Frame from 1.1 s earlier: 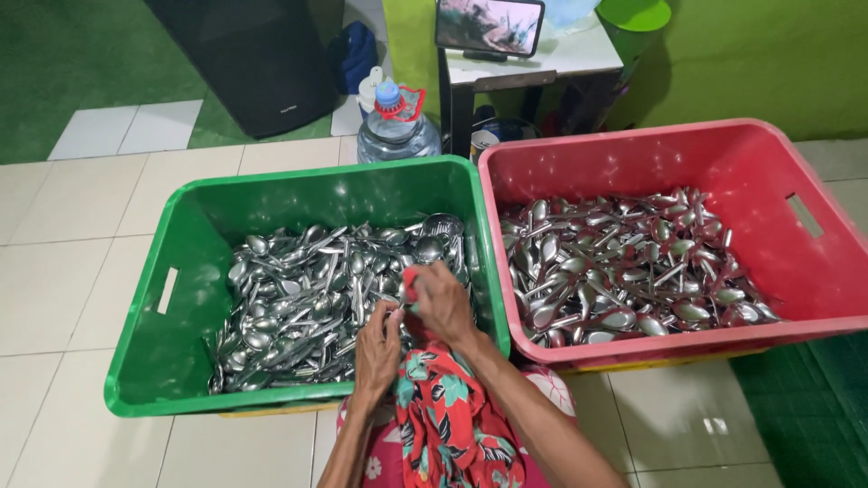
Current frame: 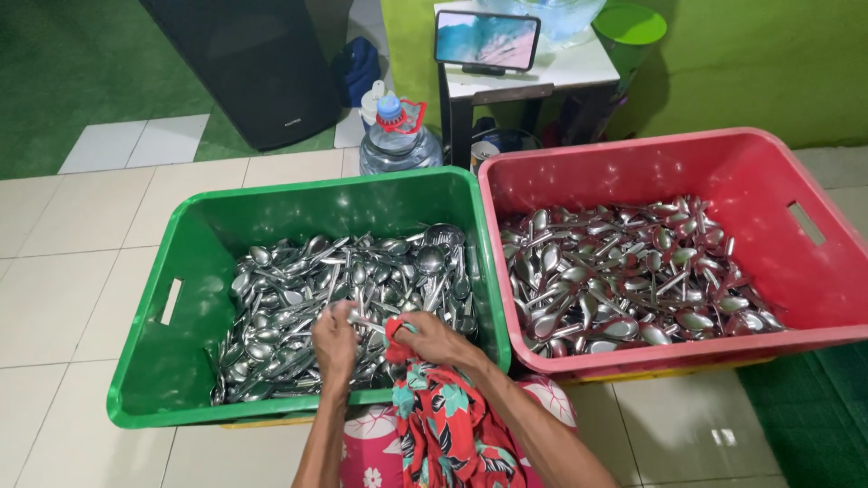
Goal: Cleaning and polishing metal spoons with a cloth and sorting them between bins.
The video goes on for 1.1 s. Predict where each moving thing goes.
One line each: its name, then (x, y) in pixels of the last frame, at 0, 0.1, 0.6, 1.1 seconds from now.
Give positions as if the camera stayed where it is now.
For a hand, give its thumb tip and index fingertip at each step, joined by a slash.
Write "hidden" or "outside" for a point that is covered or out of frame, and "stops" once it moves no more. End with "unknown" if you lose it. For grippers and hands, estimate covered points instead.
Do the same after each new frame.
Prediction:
red floral cloth: (445, 413) (446, 417) (447, 429) (452, 430)
metal spoon: (364, 323) (340, 322) (406, 244) hidden
left hand: (343, 306)/(355, 309) (311, 313)/(324, 307) (389, 266)/(390, 257) (379, 314)/(377, 318)
right hand: (395, 344)/(394, 350) (398, 345)/(398, 351) (410, 347)/(412, 346) (415, 348)/(419, 349)

